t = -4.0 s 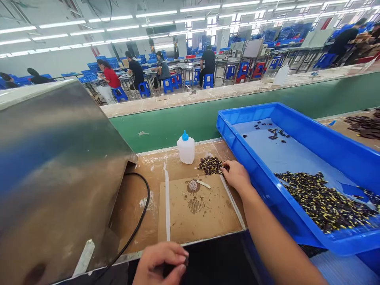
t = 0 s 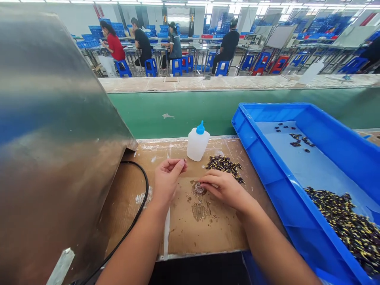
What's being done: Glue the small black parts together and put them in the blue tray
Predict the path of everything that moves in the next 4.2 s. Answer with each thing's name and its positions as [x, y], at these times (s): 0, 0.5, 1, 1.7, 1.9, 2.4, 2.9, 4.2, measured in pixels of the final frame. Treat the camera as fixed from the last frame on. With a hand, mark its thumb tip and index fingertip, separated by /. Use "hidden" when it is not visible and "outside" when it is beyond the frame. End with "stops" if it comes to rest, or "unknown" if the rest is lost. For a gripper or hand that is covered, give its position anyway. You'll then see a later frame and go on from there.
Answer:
white glue bottle with blue nozzle: [198, 144] [198, 144] [189, 142] [154, 134] stops
flat black plastic piece: [183, 161] [181, 160] [177, 147] [140, 149] [157, 153] [186, 163] hidden [186, 165]
small black and yellow part: [199, 183] [203, 179] [201, 148] [172, 132] [204, 136] [329, 142] [255, 148] [204, 169]
left hand: [185, 161]/[181, 162] [182, 159]/[180, 160] [177, 140]/[177, 146] [139, 142]/[140, 148] [156, 151]/[155, 153] [186, 164]/[180, 165] unknown
right hand: [202, 184]/[197, 183] [207, 176]/[204, 176] [204, 145]/[202, 149] [172, 129]/[175, 132] [206, 133]/[205, 135] [290, 138]/[286, 137] [260, 141]/[255, 144] [208, 168]/[203, 167]

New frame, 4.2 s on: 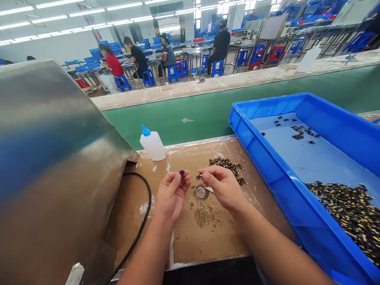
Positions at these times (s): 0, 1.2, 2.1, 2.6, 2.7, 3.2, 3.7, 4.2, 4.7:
flat black plastic piece: [182, 173] [181, 181] [185, 181] [185, 181] [185, 181] [185, 181] [187, 181] stops
small black and yellow part: [199, 176] [186, 184] [187, 183] stops
left hand: [181, 174]/[178, 175] [180, 182]/[178, 182] [182, 182]/[182, 182] [183, 181]/[183, 182] [183, 181]/[183, 182] [184, 181]/[183, 182] [186, 184]/[184, 184] [185, 187]/[180, 181] [188, 188]/[186, 183]
right hand: [202, 174]/[199, 173] [192, 189]/[187, 187] [192, 188]/[188, 186] [193, 188]/[189, 186] [193, 188]/[188, 186] [194, 187]/[187, 185] [195, 187]/[189, 184] [195, 189]/[190, 186] [195, 192]/[192, 186]

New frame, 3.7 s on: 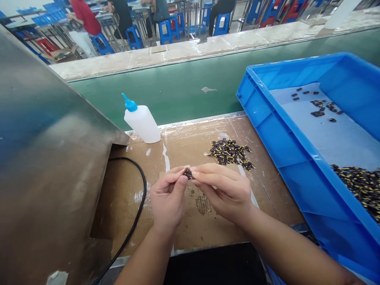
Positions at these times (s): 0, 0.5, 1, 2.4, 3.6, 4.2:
flat black plastic piece: [187, 173] [187, 173] [190, 175] [195, 176] [199, 185] [200, 183]
small black and yellow part: [189, 174] [190, 175] [192, 176] [197, 175] [201, 185] [201, 183]
left hand: [187, 177]/[184, 176] [185, 179]/[179, 171] [189, 181]/[186, 176] [192, 179]/[191, 174] [197, 187]/[197, 186] [196, 185]/[195, 183]
right hand: [198, 180]/[191, 180] [198, 183]/[194, 182] [198, 187]/[196, 184] [202, 173]/[198, 166] [200, 177]/[193, 170] [201, 174]/[193, 167]

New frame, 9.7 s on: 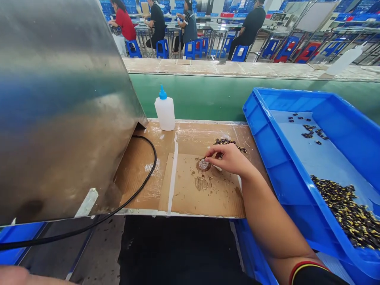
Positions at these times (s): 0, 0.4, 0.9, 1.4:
flat black plastic piece: hidden hidden [188, 134] [194, 143]
small black and yellow part: [205, 159] [205, 159] [208, 152] [212, 144]
right hand: [207, 159]/[207, 160] [207, 158]/[208, 159] [210, 150]/[212, 151] [213, 143]/[212, 142]

